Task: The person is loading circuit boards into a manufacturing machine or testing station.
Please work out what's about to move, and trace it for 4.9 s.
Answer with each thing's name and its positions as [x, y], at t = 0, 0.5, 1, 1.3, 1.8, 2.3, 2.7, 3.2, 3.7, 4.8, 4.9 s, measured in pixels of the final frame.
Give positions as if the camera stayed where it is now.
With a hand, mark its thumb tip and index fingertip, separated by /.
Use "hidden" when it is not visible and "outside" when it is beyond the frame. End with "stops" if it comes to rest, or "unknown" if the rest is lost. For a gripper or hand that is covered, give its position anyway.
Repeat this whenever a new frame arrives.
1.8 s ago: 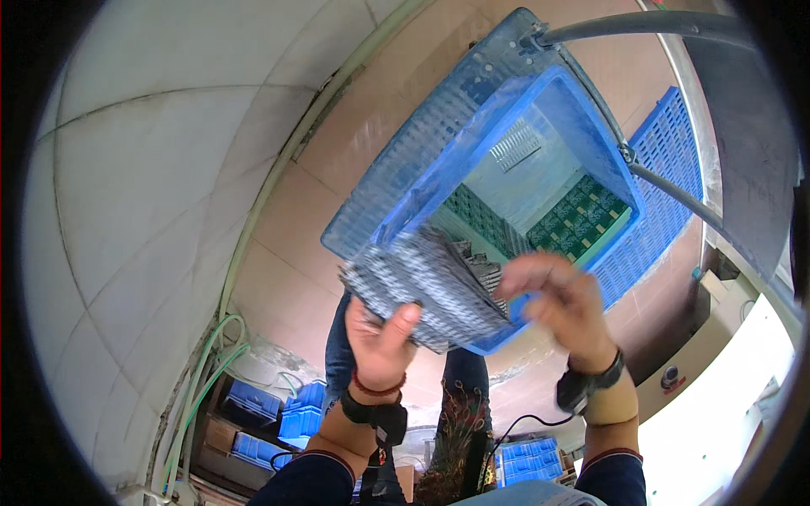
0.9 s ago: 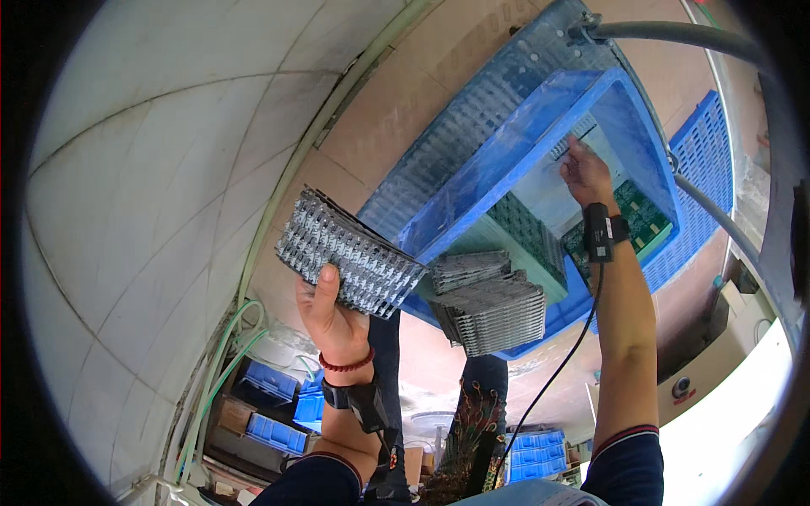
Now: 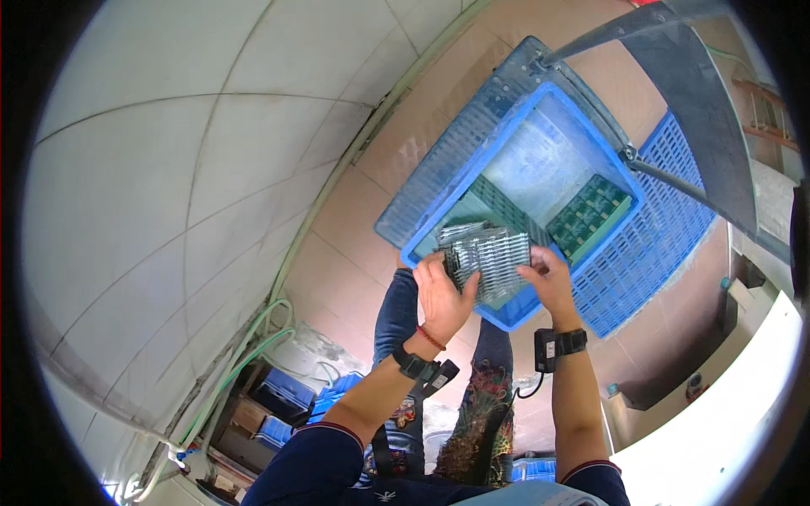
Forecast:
stack of dark patterned circuit boards: [486, 266] [471, 265] [463, 266] [462, 267] [453, 273] [447, 271] [451, 273] [443, 273] [454, 311] outside outside
left hand: [474, 275]/[443, 252] [456, 264]/[444, 251] [464, 276]/[447, 249] [459, 275]/[434, 244] [444, 278]/[440, 250] [429, 279]/[435, 256] [437, 284]/[440, 258] [423, 277]/[433, 259] [413, 325]/[442, 281] outside/[570, 488] outside/[571, 490]
right hand: [519, 271]/[527, 254] [473, 286]/[506, 241] [458, 297]/[482, 251] [485, 269]/[506, 244] [493, 256]/[488, 256] [480, 258]/[489, 255] [481, 251]/[486, 252] [465, 273]/[483, 245] [466, 345]/[513, 291] outside outside

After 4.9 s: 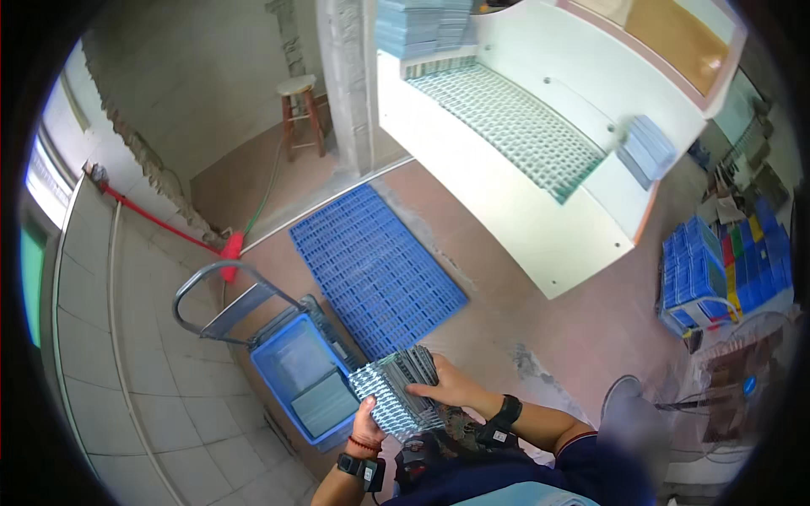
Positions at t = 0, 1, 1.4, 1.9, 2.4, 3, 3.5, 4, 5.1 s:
stack of dark patterned circuit boards: [395, 391] [615, 183] [602, 183] [622, 182] [617, 176] stops
left hand: [369, 397]/[386, 385] [631, 162]/[631, 170] [618, 162]/[617, 172] [629, 158]/[596, 173] [474, 254]/[480, 263] [349, 436]/[358, 434] [357, 463]/[361, 459] [374, 452]/[377, 448] [300, 387]/[307, 390]
right hand: [408, 391]/[408, 370] [616, 182]/[604, 184] [604, 183]/[592, 183] [639, 201]/[632, 201] [649, 270]/[638, 267] [376, 368]/[376, 372] [328, 370]/[330, 364] [333, 374]/[332, 364] [337, 355]/[332, 348]

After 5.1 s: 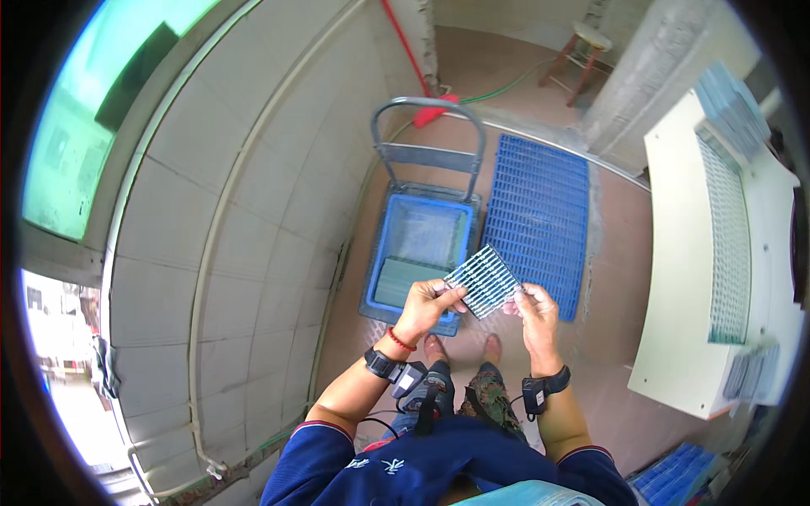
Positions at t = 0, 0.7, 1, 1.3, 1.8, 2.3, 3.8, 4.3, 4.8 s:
dark striped circuit board: [483, 281] [647, 365] [732, 419] [762, 392] stops
left hand: [463, 291]/[463, 297] [642, 362]/[632, 365] [673, 377]/[666, 381] [672, 379]/[665, 383] [644, 365]/[636, 372] [629, 404]/[620, 407] outside/[655, 505] outside [685, 491]/[683, 492]
right hand: [516, 296]/[516, 287] [657, 393]/[653, 389] [719, 439]/[716, 437] [759, 404]/[755, 403] [756, 400]/[755, 399] [696, 492]/[693, 489] unknown

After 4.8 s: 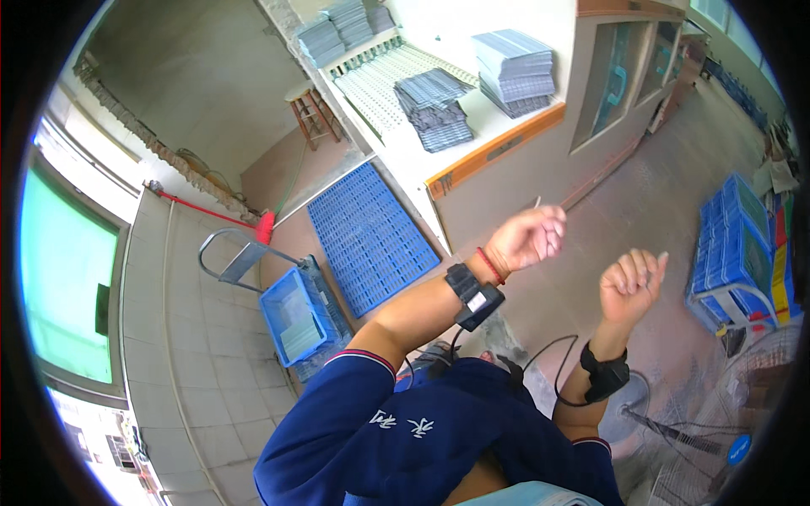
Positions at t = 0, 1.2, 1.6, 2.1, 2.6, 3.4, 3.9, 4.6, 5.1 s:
left hand: [553, 230]/[565, 233] [493, 177]/[504, 181] [491, 195]/[499, 197] [505, 241]/[504, 224] [441, 170]/[441, 158] [157, 206]/[166, 164] [164, 185]/[177, 135] [172, 137]/[191, 82] [222, 94]/[253, 30]
right hand: [665, 254]/[652, 274] [413, 200]/[421, 186] [455, 179]/[467, 160] [508, 166]/[526, 153] [553, 177]/[562, 171] [613, 207]/[607, 206] [614, 218]/[608, 221] [618, 234]/[609, 238] [638, 245]/[628, 250]

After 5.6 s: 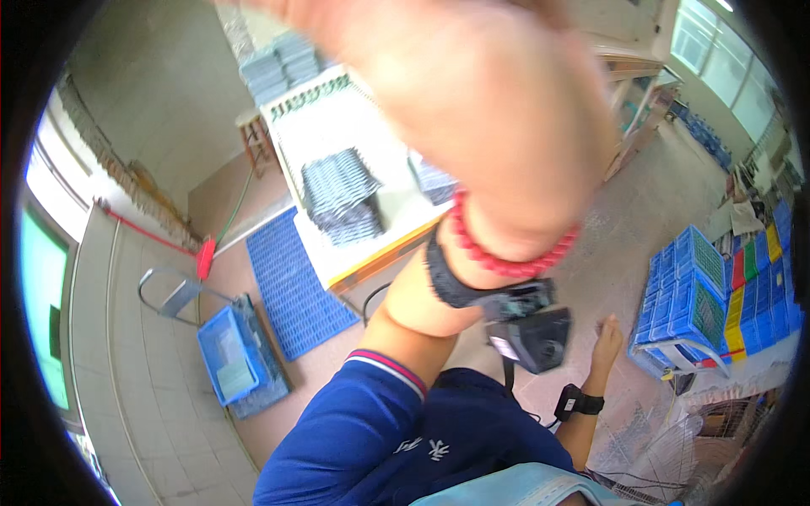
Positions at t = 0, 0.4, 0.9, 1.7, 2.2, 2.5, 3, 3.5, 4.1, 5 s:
pale blue circuit board: hidden hidden hidden hidden hidden hidden hidden hidden [193, 272] [290, 127]
pale blue circuit board: hidden hidden hidden [450, 120] [480, 145] [422, 227] [290, 335] [196, 318] [181, 255] [201, 164]
left hand: [250, 37]/outside [387, 138]/[475, 185] [242, 266]/[263, 268] [226, 333]/[241, 336] [327, 303]/[339, 308] [394, 299]/[397, 259] [301, 361]/[301, 333] [210, 336]/[213, 323] [176, 271]/[181, 266] [200, 182]/[208, 181]
right hand: [605, 315]/[594, 325] [588, 291]/[584, 297] [519, 232]/[523, 225] [484, 125]/[494, 133] [526, 159]/[524, 161] [499, 236]/[496, 228] [377, 325]/[379, 320] [253, 312]/[256, 312] [211, 251]/[214, 250] [281, 158]/[284, 163]

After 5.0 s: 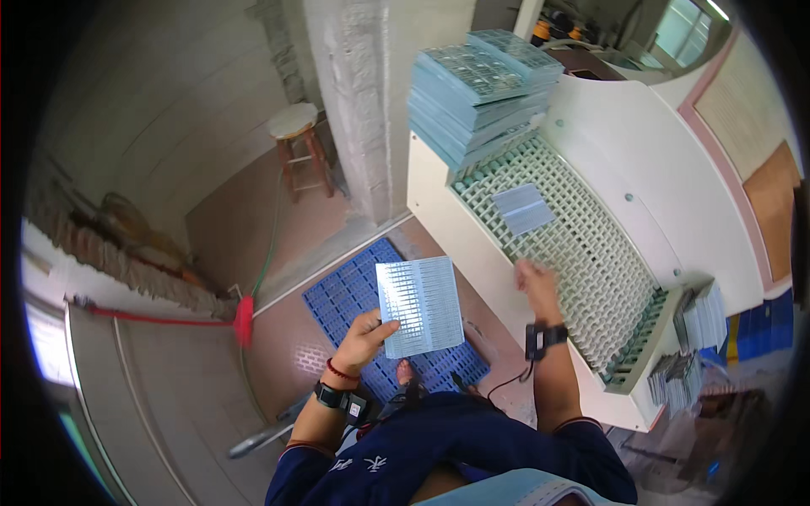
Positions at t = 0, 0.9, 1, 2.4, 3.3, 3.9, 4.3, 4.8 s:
pale blue circuit board: [523, 209] [543, 198] [542, 197] [564, 166] stops
pale blue circuit board: [419, 306] [568, 255] [566, 252] [567, 227] [585, 206] stops
pale blue circuit board: hidden hidden hidden [602, 271] [614, 256] stops
pale blue circuit board: [419, 306] [571, 253] [570, 251] [605, 283] [639, 293] stops
small batch of pale blue circuit boards: [707, 315] [707, 315] [707, 315] [707, 315] [707, 315] [716, 320] [710, 317] [567, 243]
left hand: [396, 324]/[407, 316] [520, 230]/[524, 215] [521, 226]/[526, 211] [539, 261]/[551, 243] [546, 279]/[561, 261] [528, 263]/[541, 246] [534, 255]/[542, 238] [532, 221]/[539, 240]
right hand: [521, 263]/[517, 267] [574, 280]/[569, 279] [574, 277]/[568, 277] [603, 305]/[597, 309] [700, 304]/[703, 327] [713, 324]/[701, 335] [704, 329]/[696, 331] [573, 278]/[572, 275]

